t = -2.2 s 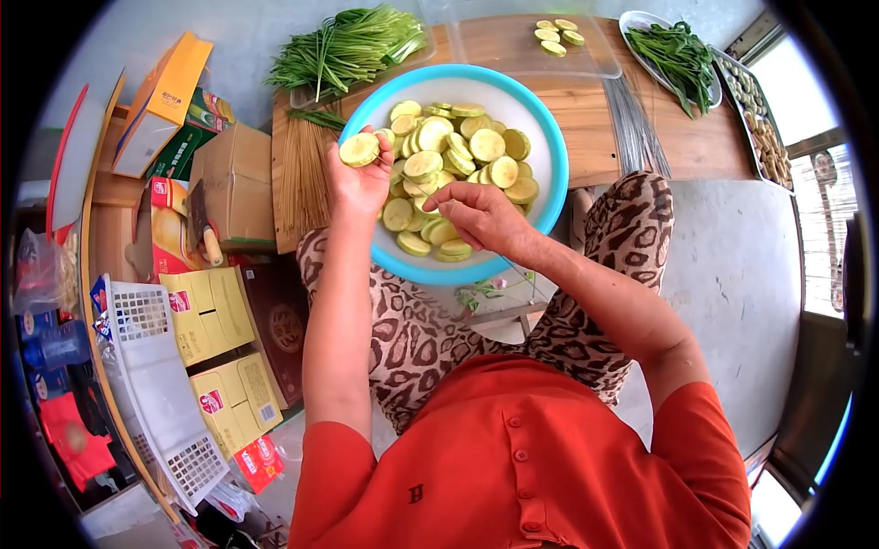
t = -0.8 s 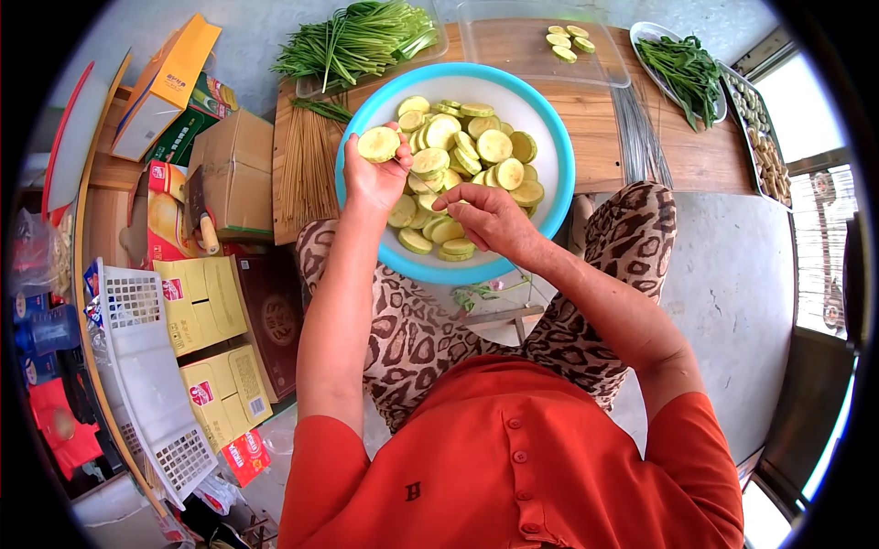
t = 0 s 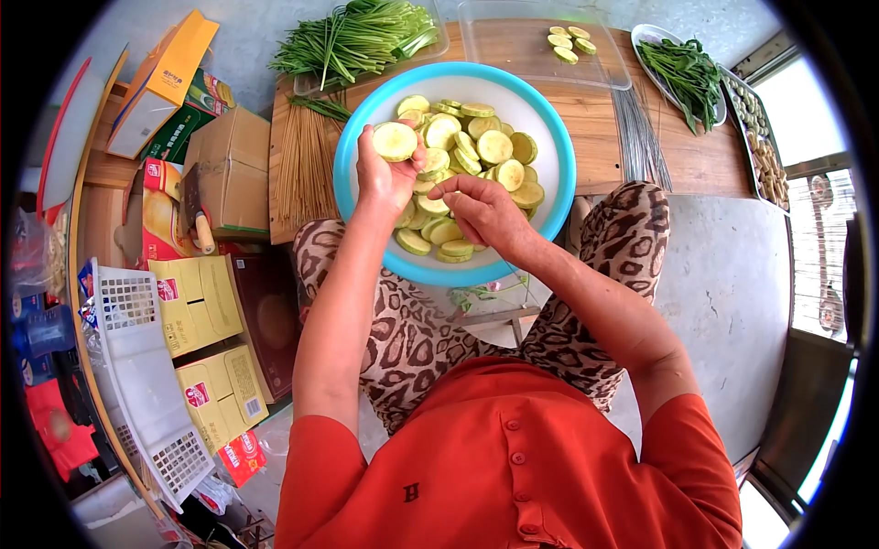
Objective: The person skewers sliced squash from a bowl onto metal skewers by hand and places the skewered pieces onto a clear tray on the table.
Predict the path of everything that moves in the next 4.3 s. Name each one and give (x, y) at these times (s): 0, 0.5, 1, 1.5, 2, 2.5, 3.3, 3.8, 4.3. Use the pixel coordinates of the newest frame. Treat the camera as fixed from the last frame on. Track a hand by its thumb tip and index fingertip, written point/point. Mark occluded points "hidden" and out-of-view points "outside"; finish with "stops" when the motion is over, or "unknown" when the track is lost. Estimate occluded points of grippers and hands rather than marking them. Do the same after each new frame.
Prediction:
pale round squash slice: (394, 141) (398, 140) (423, 148) (467, 116) (474, 121) (426, 171) stops
thin metal skewer: (430, 189) (428, 184) (443, 181) (477, 151) (484, 154) (441, 191) stops
left hand: (368, 127)/(410, 125) (372, 124)/(415, 124) (391, 124)/(436, 130) (425, 136)/(407, 127) (430, 141)/(417, 130) (354, 122)/(384, 118) stops
right hand: (449, 199)/(435, 204) (446, 191)/(432, 198) (444, 181)/(429, 186) (486, 145)/(469, 147) (493, 149)/(476, 153) (455, 194)/(439, 201) (453, 199)/(440, 206) stops

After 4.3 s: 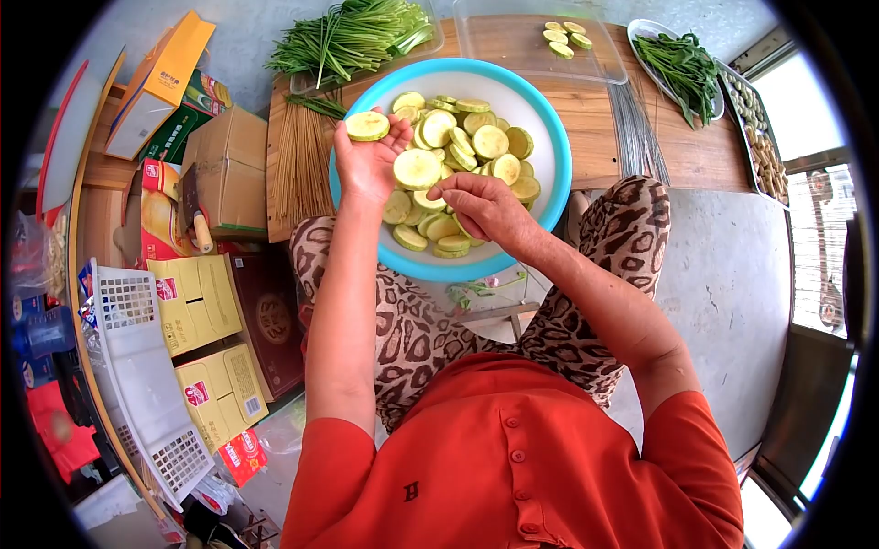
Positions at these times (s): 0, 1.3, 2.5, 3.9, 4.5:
pale round squash slice: (416, 169) (413, 157) (400, 160) (405, 163) (400, 157)
yellowish round squash slice: (367, 126) (386, 125) (371, 129) (376, 131) (370, 125)
left hand: (343, 121)/(382, 113) (366, 119)/(404, 108) (347, 126)/(386, 112) (354, 127)/(393, 112) (344, 122)/(384, 101)
right hand: (446, 195)/(434, 201) (439, 182)/(425, 190) (434, 197)/(426, 208) (427, 190)/(420, 203) (424, 187)/(421, 200)

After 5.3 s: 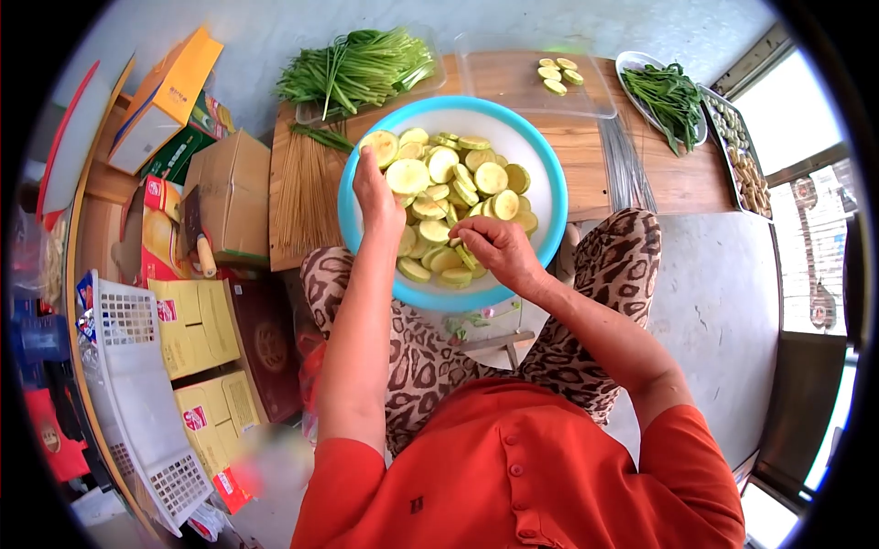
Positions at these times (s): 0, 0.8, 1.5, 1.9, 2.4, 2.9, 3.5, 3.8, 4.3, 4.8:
pale round squash slice: (407, 176) (569, 75) (569, 74) (569, 76) (547, 67) (567, 76) stops
yellowish round squash slice: (378, 148) (560, 60) (567, 60) (567, 61) (538, 54) (552, 68) stops
thin metal skewer: (434, 213) (584, 96) (577, 92) (577, 98) (565, 89) (579, 88) hidden hidden hidden hidden
thin metal skewer: hidden hidden hidden hidden hidden hidden hidden hidden (629, 177) (642, 188)
left hand: (361, 149)/(376, 143) (406, 142)/(422, 142) (432, 142)/(446, 145) (440, 146)/(453, 148) unknown
right hand: (464, 235)/(457, 237) (585, 102)/(578, 108) (571, 102)/(582, 104) (577, 127)/(579, 130) (572, 109)/(571, 114) (562, 98)/(566, 104) (637, 176)/(636, 177) (625, 203)/(628, 203) (630, 199)/(627, 204) (647, 197)/(644, 209)

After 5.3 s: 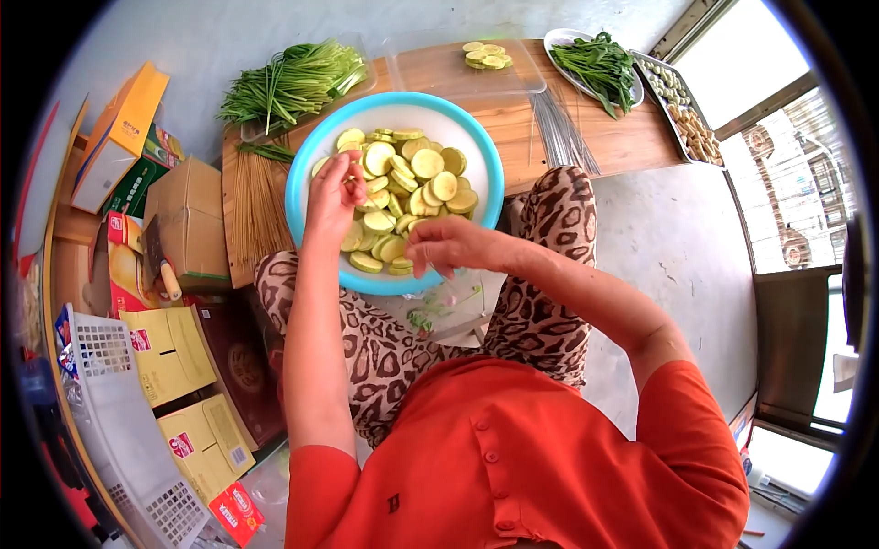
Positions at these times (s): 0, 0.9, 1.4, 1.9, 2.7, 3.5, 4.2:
pale round squash slice: (379, 158) (353, 165) (311, 174) (311, 174) (318, 171) (338, 171) (315, 172)
thin metal skewer: (408, 231) (416, 189) (375, 219) (374, 220) (366, 223) (366, 207) (352, 216)
left hand: (342, 155)/(359, 156) (338, 158)/(342, 156) (285, 166)/(313, 158) (286, 164)/(314, 156) (286, 163)/(318, 152) (306, 161)/(337, 150) (279, 169)/(314, 150)
right hand: (413, 252)/(414, 260) (438, 182)/(427, 194) (414, 228)/(400, 238) (411, 230)/(398, 240) (396, 235)/(386, 245) (388, 221)/(377, 231) (386, 229)/(370, 242)

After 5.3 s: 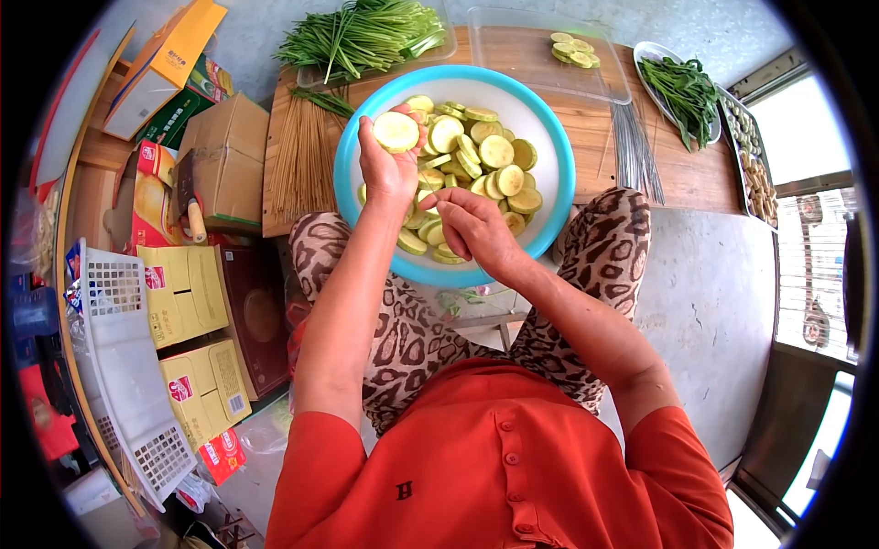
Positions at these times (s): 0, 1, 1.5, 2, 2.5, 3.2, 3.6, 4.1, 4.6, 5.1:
pale round squash slice: (396, 132) (492, 124) (487, 134) (484, 139) (455, 161) (436, 184) (436, 184) (435, 184) (434, 181) (431, 171)
yellowish round squash slice: hidden (433, 178) (434, 176) (427, 174) (386, 131) (386, 130) (385, 127) (380, 131) (391, 134) (405, 137)
thin metal skewer: (423, 187) (502, 159) (495, 172) (493, 178) (470, 192) (452, 210) (451, 210) (452, 210) (452, 209) (450, 203)
left hand: (365, 117)/(409, 109) (446, 192)/(420, 178) (443, 184)/(422, 174) (421, 168)/(409, 163) (365, 126)/(382, 128) (359, 119)/(389, 120) (357, 118)/(387, 116) (347, 125)/(384, 113) (365, 125)/(397, 115) (377, 129)/(416, 117)
right hand: (443, 203)/(427, 212) (510, 168)/(490, 173) (504, 177)/(486, 181) (502, 182)/(484, 187) (486, 206)/(468, 213) (473, 223)/(457, 234) (472, 225)/(455, 235) (470, 225)/(454, 233) (465, 225)/(450, 233) (460, 213)/(444, 220)

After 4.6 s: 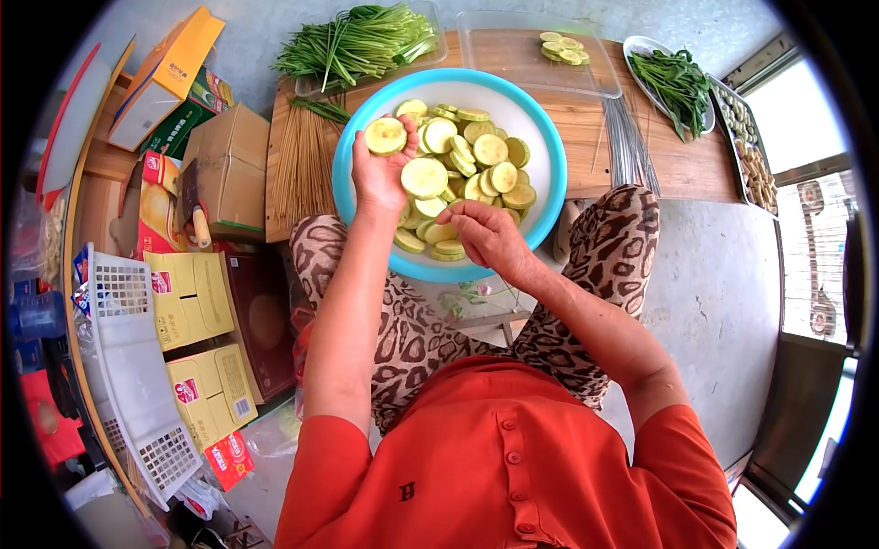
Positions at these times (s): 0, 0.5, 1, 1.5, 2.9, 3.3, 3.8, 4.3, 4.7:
pale round squash slice: (424, 177) (422, 169) (420, 168) (424, 170) (485, 62) (578, 30) (597, 38) (587, 48) (587, 48)
yellowish round squash slice: (385, 136) (396, 138) (394, 139) (399, 140) (451, 42) (560, 18) (589, 28) (579, 36) (579, 36)
thin metal skewer: (444, 205) (442, 199) (440, 195) (440, 195) (499, 113) (583, 68) (605, 69) (599, 78) (599, 78)
left hand: (359, 129)/(390, 118) (371, 132)/(408, 119) (372, 133)/(407, 121) (374, 135)/(411, 123) (354, 128)/(374, 124) (384, 118)/(398, 118) (426, 118)/(442, 119) (374, 108)/(426, 93) (364, 106)/(415, 84)
right hand: (457, 219)/(443, 228) (452, 208)/(437, 216) (445, 205)/(437, 211) (443, 198)/(436, 207) (526, 138)/(510, 145) (591, 79)/(580, 82) (607, 68)/(603, 73) (625, 109)/(620, 107) (641, 154)/(634, 152)

